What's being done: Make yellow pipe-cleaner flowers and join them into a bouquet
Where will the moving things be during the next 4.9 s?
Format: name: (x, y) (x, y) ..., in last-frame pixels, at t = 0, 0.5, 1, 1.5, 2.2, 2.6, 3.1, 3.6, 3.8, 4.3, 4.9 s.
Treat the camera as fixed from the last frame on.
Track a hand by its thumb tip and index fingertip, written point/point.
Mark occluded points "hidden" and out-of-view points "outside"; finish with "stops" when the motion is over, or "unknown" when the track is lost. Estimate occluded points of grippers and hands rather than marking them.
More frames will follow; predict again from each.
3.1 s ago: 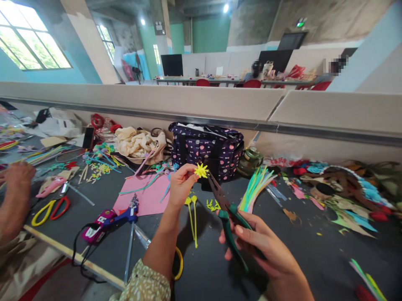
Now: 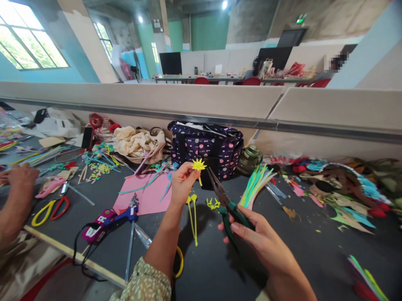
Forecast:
right hand: (232, 224)/(230, 222) (230, 230)/(229, 228) (232, 231)/(229, 227) (232, 233)/(226, 224) (232, 228)/(230, 228) (230, 222)/(227, 222) (227, 219)/(223, 215) (231, 225)/(229, 224) (229, 226)/(228, 225) (229, 224)/(228, 226) (227, 221)/(224, 218)

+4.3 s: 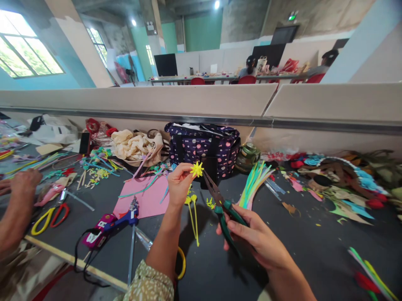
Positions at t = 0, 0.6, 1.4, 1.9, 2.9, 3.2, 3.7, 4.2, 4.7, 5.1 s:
right hand: (227, 222)/(227, 225) (225, 220)/(223, 217) (228, 216)/(227, 216) (228, 225)/(227, 223) (225, 223)/(223, 221) (229, 225)/(226, 225) (229, 225)/(227, 224) (228, 226)/(228, 226) (226, 219)/(225, 220) (231, 226)/(230, 223)

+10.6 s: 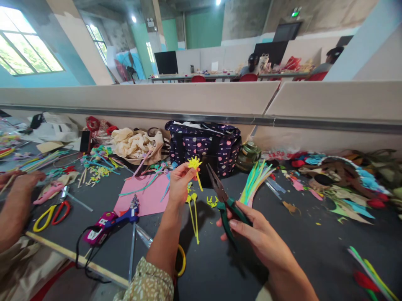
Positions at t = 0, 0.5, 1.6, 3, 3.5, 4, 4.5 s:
right hand: (230, 220)/(227, 217) (227, 226)/(228, 223) (226, 224)/(227, 223) (229, 221)/(223, 213) (230, 226)/(229, 222) (228, 230)/(227, 225) (228, 228)/(229, 225)

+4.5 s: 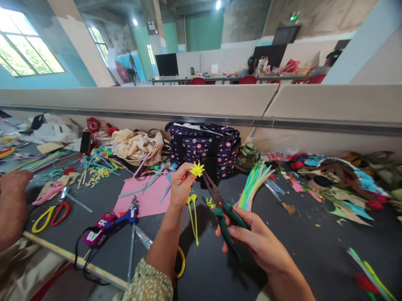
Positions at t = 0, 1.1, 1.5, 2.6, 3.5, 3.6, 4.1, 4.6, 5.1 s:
right hand: (228, 229)/(228, 226) (227, 222)/(228, 223) (227, 221)/(224, 216) (229, 233)/(227, 224) (225, 221)/(225, 221) (225, 219)/(224, 216) (227, 225)/(228, 223) (226, 220)/(223, 215) (229, 225)/(228, 220)

